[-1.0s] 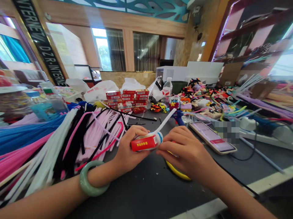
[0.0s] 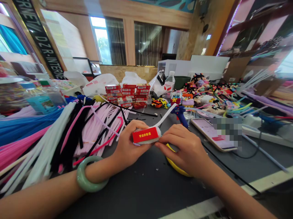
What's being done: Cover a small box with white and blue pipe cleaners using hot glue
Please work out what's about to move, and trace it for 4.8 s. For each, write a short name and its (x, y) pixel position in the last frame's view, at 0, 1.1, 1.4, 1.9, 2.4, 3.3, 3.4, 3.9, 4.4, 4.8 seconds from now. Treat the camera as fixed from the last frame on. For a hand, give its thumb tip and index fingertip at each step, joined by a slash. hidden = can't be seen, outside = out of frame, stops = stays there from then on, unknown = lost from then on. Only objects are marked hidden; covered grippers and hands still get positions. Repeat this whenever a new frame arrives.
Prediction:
small red box wrapped in white and blue pipe cleaners: (146, 135) (148, 140) (148, 141) (148, 140) (149, 140) (152, 140) (155, 139) (154, 138) (146, 130) (150, 133)
left hand: (153, 140)/(149, 133) (153, 143)/(149, 135) (153, 143)/(150, 137) (153, 143)/(150, 136) (153, 143)/(150, 136) (159, 145)/(154, 136) (161, 145)/(155, 137) (160, 142)/(155, 136) (154, 135)/(147, 129) (158, 139)/(152, 133)
right hand: (157, 143)/(158, 148) (167, 130)/(162, 131) (164, 134)/(166, 136) (170, 129)/(171, 133) (170, 125)/(172, 131) (158, 123)/(160, 129) (160, 123)/(162, 130) (162, 123)/(163, 129) (167, 134)/(167, 141) (165, 135)/(163, 139)

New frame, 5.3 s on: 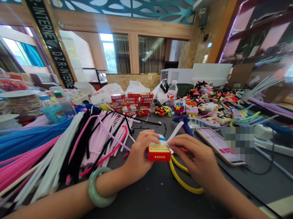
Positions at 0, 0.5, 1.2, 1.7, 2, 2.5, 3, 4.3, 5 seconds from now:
small red box wrapped in white and blue pipe cleaners: (159, 150) (161, 156) (159, 154) (156, 148) (156, 148) (158, 152) (159, 154) (157, 153) (157, 152)
dark blue hot glue gun: (185, 123) (185, 123) (185, 123) (185, 123) (183, 121) (184, 122) (200, 142) (210, 156) (210, 165)
left hand: (159, 151)/(161, 147) (160, 155)/(162, 152) (160, 153)/(170, 150) (154, 149)/(163, 143) (154, 148)/(164, 142) (158, 151)/(166, 148) (159, 154)/(167, 151) (155, 152)/(164, 149) (152, 151)/(159, 149)
right hand: (173, 146)/(167, 148) (173, 149)/(170, 151) (179, 147)/(183, 154) (188, 139)/(195, 142) (182, 130)/(190, 132) (184, 128)/(188, 129) (197, 150)/(205, 160) (199, 166)/(206, 177) (200, 176)/(199, 179)

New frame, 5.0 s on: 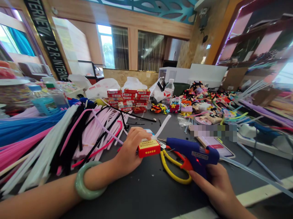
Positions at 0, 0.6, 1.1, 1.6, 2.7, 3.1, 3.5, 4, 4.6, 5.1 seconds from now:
small red box wrapped in white and blue pipe cleaners: (149, 145) (149, 146) (148, 145) (148, 145) (149, 146) (149, 147) (147, 148) (146, 147) (146, 147) (143, 145)
dark blue hot glue gun: (195, 155) (193, 155) (192, 154) (191, 153) (190, 155) (189, 154) (194, 156) (198, 155) (193, 159) (196, 162)
left hand: (145, 145)/(151, 143) (144, 146)/(151, 142) (147, 145)/(150, 142) (146, 145)/(150, 141) (146, 147)/(150, 141) (150, 149)/(151, 141) (151, 150)/(149, 144) (150, 151)/(147, 145) (149, 151)/(146, 145) (146, 146)/(147, 135)
right hand: (188, 167)/(186, 171) (186, 169)/(183, 170) (186, 169)/(183, 169) (186, 170)/(182, 168) (187, 174)/(184, 170) (188, 173)/(186, 168) (191, 173)/(189, 168) (193, 175)/(194, 171) (190, 174)/(187, 172) (187, 181)/(185, 175)

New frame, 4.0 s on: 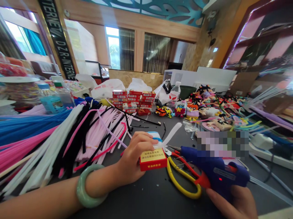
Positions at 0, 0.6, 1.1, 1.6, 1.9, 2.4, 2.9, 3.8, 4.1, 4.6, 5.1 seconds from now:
small red box wrapped in white and blue pipe cleaners: (153, 155) (153, 155) (149, 152) (150, 152) (152, 156) (153, 155) (154, 155) (154, 153) (154, 151) (153, 150) (152, 145)
dark blue hot glue gun: (214, 170) (210, 175) (211, 178) (208, 185) (207, 189) (204, 188) (196, 190) (186, 191) stops
left hand: (157, 159)/(155, 153) (156, 159)/(154, 153) (152, 153)/(154, 141) (157, 157)/(157, 141) (159, 161)/(159, 146) (160, 161)/(159, 147) (166, 164)/(160, 148) (166, 162)/(158, 151) (164, 160)/(158, 148) (164, 156)/(157, 147) (162, 154)/(155, 144)
right hand: (203, 189)/(204, 184) (200, 189)/(196, 185) (196, 195)/(193, 187) unknown

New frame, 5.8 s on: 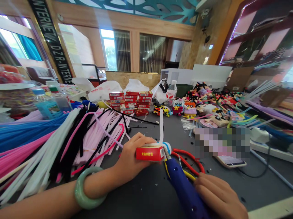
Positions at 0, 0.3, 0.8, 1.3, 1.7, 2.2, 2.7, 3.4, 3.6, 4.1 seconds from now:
small red box wrapped in white and blue pipe cleaners: (152, 152) (153, 153) (154, 152) (153, 153) (153, 153) (152, 151) (152, 151) (152, 150) (152, 149) (150, 144)
left hand: (159, 159)/(157, 146) (160, 160)/(157, 145) (164, 164)/(159, 147) (163, 161)/(158, 147) (162, 160)/(157, 147) (161, 158)/(156, 139) (161, 158)/(156, 141) (159, 155)/(154, 142) (158, 155)/(152, 142) (157, 151)/(150, 141)
right hand: (202, 198)/(198, 205) (197, 199)/(195, 204) (197, 193)/(192, 200) (201, 208)/(195, 203) (197, 197)/(193, 204) (203, 197)/(199, 207) (196, 205)/(192, 204) (199, 214)/(194, 204) (201, 214)/(195, 206) (201, 208)/(195, 204)

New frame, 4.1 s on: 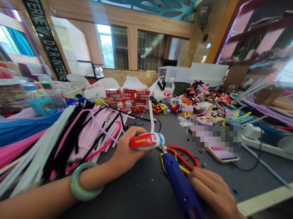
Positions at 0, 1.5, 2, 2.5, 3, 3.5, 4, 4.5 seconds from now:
small red box wrapped in white and blue pipe cleaners: (146, 141) (152, 143) (154, 143) (153, 143) (151, 142) (147, 145) stops
dark blue hot glue gun: (179, 184) (185, 178) (190, 176) (185, 181) (193, 173) (202, 165) (199, 164) (200, 164)
left hand: (153, 148)/(146, 137) (155, 153)/(148, 137) (154, 152)/(147, 136) (158, 159)/(159, 144) (151, 146)/(150, 139) (147, 144)/(147, 135) (149, 146)/(149, 136) (151, 146)/(149, 137)
right hand: (194, 201)/(189, 197) (191, 187)/(189, 187) (188, 185)/(181, 172) (182, 187)/(176, 175) unknown

